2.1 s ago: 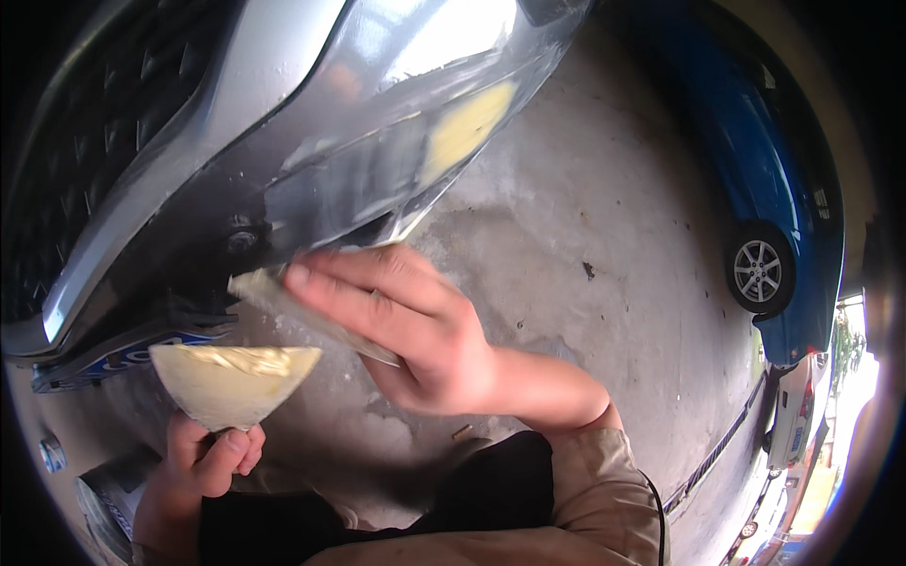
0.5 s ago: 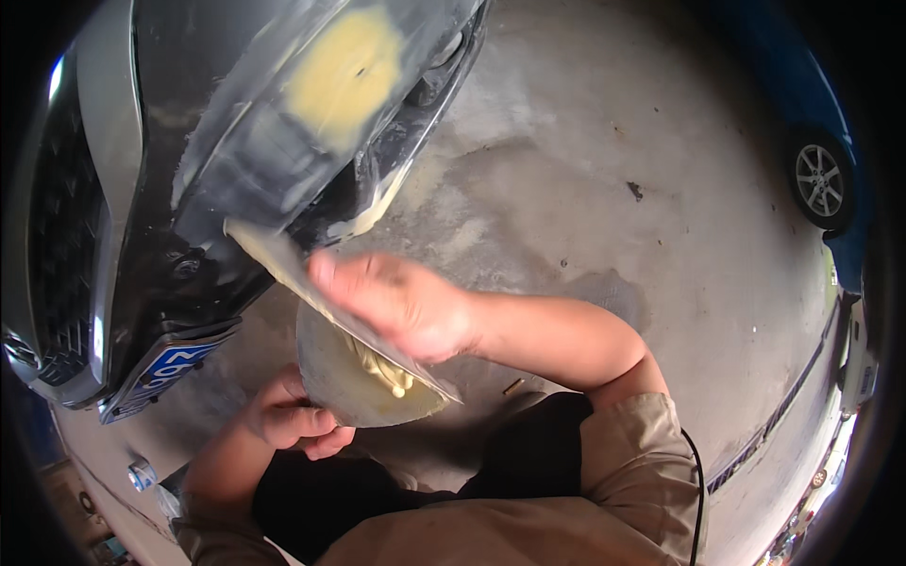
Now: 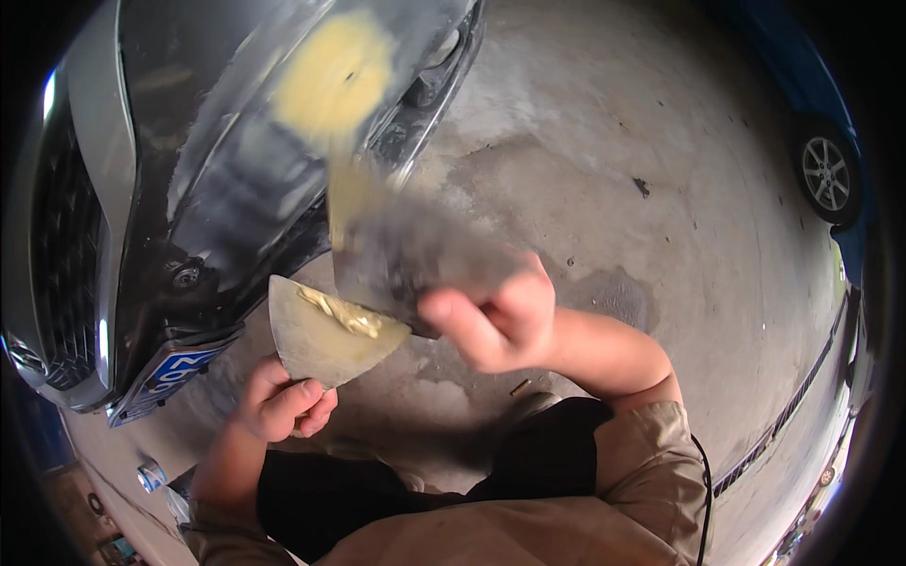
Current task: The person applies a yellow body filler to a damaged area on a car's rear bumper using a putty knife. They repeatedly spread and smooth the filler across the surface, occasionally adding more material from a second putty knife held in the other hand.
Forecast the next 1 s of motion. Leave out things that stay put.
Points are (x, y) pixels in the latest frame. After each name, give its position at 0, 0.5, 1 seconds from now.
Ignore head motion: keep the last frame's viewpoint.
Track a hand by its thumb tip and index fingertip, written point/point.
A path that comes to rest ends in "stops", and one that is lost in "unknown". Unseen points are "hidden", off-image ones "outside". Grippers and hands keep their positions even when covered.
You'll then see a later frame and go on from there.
wooden-handled putty knife with yellow filler: (324, 344) (321, 348) (290, 334)
rectangular metal filler spreader: (411, 252) (406, 212) (368, 264)
left hand: (313, 386)/(330, 391) (306, 393)/(327, 395) (282, 381)/(300, 369)
right hand: (418, 299)/(387, 257) (414, 284)/(395, 227) (399, 310)/(350, 275)

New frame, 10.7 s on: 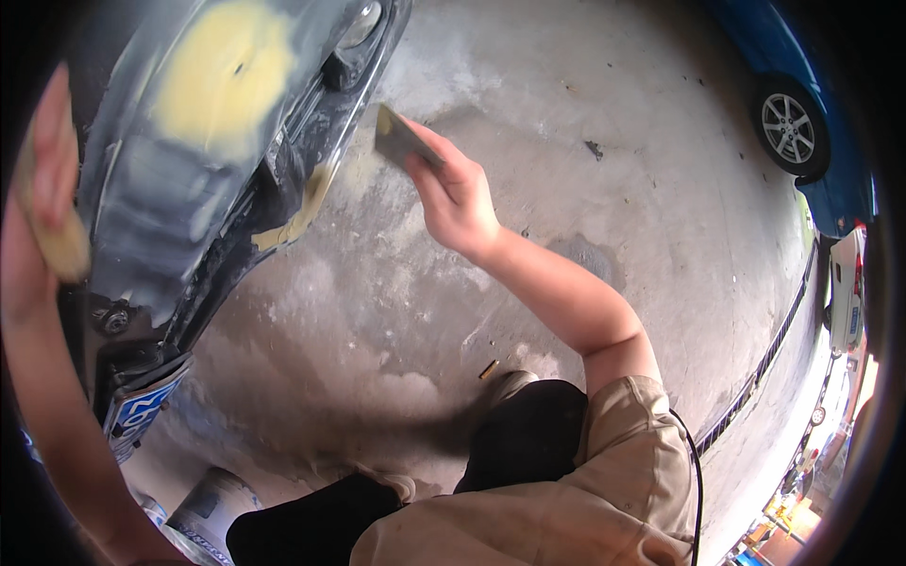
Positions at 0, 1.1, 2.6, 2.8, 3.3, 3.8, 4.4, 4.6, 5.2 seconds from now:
wooden-handled putty knife with yellow filler: (54, 224) (273, 328) (282, 322) (284, 317) (262, 304) (286, 336) (254, 339) (273, 348) (342, 340)
rectangular metal filler spreader: (405, 141) (364, 291) (395, 312) (397, 308) (399, 242) (329, 273) (375, 217) (367, 199) (359, 181)
right hand: (407, 164)/(393, 127) (384, 311)/(352, 284) (403, 306)/(386, 286) (402, 306)/(389, 285) (415, 266)/(388, 231) (363, 345)/(300, 296) (394, 243)/(357, 234) (376, 231)/(345, 229) (350, 217)/(329, 215)

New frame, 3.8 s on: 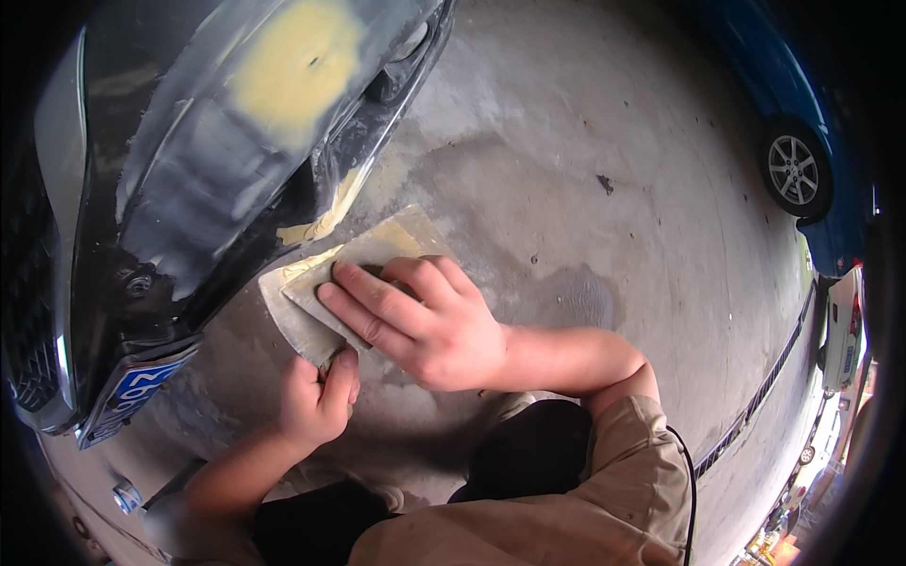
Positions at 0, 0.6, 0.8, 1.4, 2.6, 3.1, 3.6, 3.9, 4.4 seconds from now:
wooden-handled putty knife with yellow filler: (306, 328) (271, 328) (288, 340) (356, 341) (371, 325) (373, 323) stops
rectangular metal filler spreader: (365, 269) (400, 226) (393, 209) (386, 191) (388, 168) (382, 169) (390, 164) (387, 160) (376, 170)
left hand: (347, 357)/(350, 351) (295, 368)/(298, 380) (315, 378)/(317, 390) (383, 364)/(388, 389) (398, 353)/(402, 371) (399, 349)/(406, 372) (404, 346)/(410, 372) stops
right hand: (388, 342)/(336, 286) (414, 254)/(382, 240) (397, 241)/(369, 234) (373, 224)/(355, 220) (381, 202)/(363, 196) (377, 206)/(358, 198) (385, 198)/(367, 187) (385, 196)/(361, 186) (377, 210)/(351, 200)

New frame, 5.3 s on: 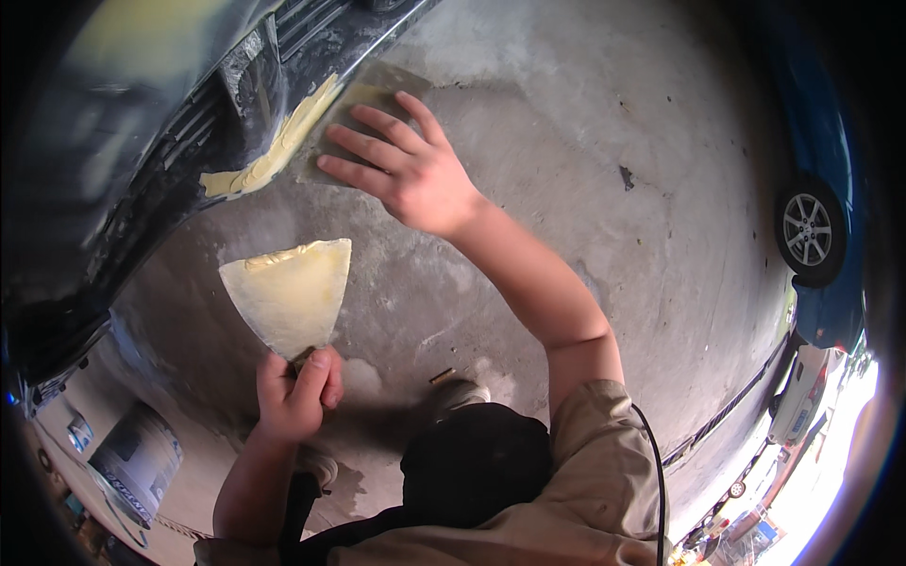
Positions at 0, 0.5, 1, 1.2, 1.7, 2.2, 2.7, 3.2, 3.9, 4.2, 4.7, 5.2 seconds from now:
wooden-handled putty knife with yellow filler: (292, 304) (353, 317) (361, 284) (337, 307) (192, 365) (204, 400) (199, 400) (201, 398) (205, 395) (202, 389) (203, 405) (204, 378)
rectangular metal filler spreader: (362, 127) (438, 308) (446, 263) (420, 279) (423, 233) (295, 228) (282, 197) (302, 197) (319, 162) (287, 232) (228, 395) (432, 159)
left hand: (314, 345)/(329, 361) (338, 338)/(357, 359) (363, 316)/(371, 337) (357, 331)/(359, 355) (202, 414)/(206, 417) (199, 429)/(208, 428) (193, 425)/(201, 422) (194, 425)/(202, 428) (196, 426)/(194, 421) (197, 420)/(204, 427) (194, 422)/(211, 422) (198, 400)/(207, 418)
right hand: (372, 169)/(325, 160) (456, 318)/(420, 295) (454, 314)/(437, 268) (419, 343)/(385, 294) (445, 227)/(424, 197) (287, 258)/(250, 251) (264, 217)/(234, 209) (280, 219)/(253, 210) (305, 190)/(272, 186) (290, 244)/(268, 239) (261, 397)/(198, 395) (439, 174)/(408, 147)

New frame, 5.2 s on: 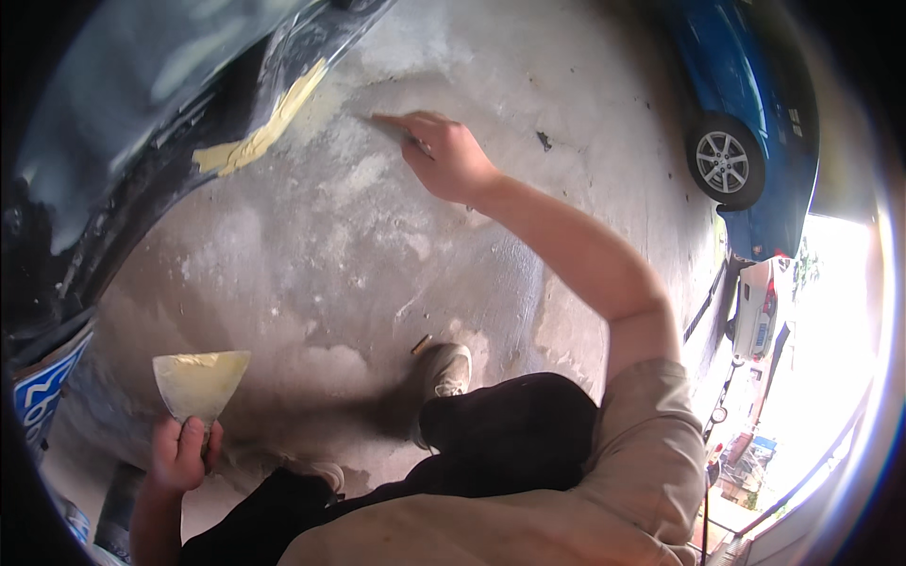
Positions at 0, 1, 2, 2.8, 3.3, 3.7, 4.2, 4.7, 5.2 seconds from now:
wooden-handled putty knife with yellow filler: (197, 389) (207, 388) (212, 387) hidden hidden hidden (169, 356) (229, 368) (186, 388)
rectangular metal filler spreader: (396, 130) (329, 81) (300, 128) (230, 178) (246, 193) (264, 209) (295, 237) (292, 346) (326, 257)
left hand: (196, 415)/(208, 435) (204, 417)/(218, 426) (206, 412)/(221, 433) (308, 253)/(304, 245) (367, 250)/(359, 251) (368, 244)/(358, 253) (181, 397)/(195, 416) (218, 403)/(243, 418) (184, 425)/(203, 419)
right hand: (403, 142)/(375, 122) (358, 95)/(323, 75) (326, 141)/(296, 121) (241, 202)/(227, 183) (266, 174)/(258, 156) (278, 181)/(270, 162) (329, 270)/(290, 211) (318, 354)/(245, 340) (341, 258)/(318, 233)

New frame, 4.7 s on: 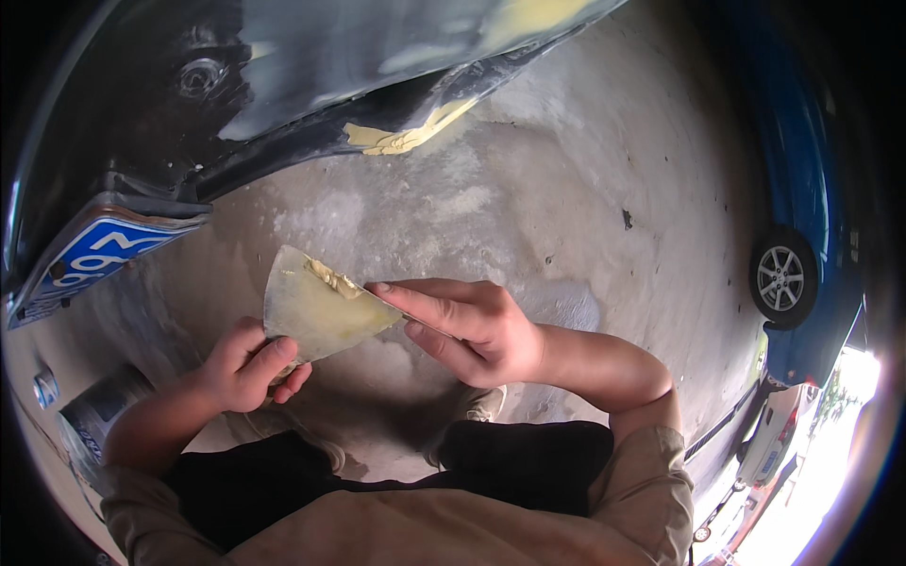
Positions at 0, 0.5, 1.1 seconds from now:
wooden-handled putty knife with yellow filler: (314, 314) (255, 317) (271, 324)
rectangular metal filler spreader: (403, 310) (428, 257) (375, 165)
left hand: (292, 340)/(305, 363) (238, 348)/(258, 351) (253, 344)/(270, 353)
right hand: (415, 327)/(374, 288) (441, 262)/(428, 234) (398, 192)/(382, 144)

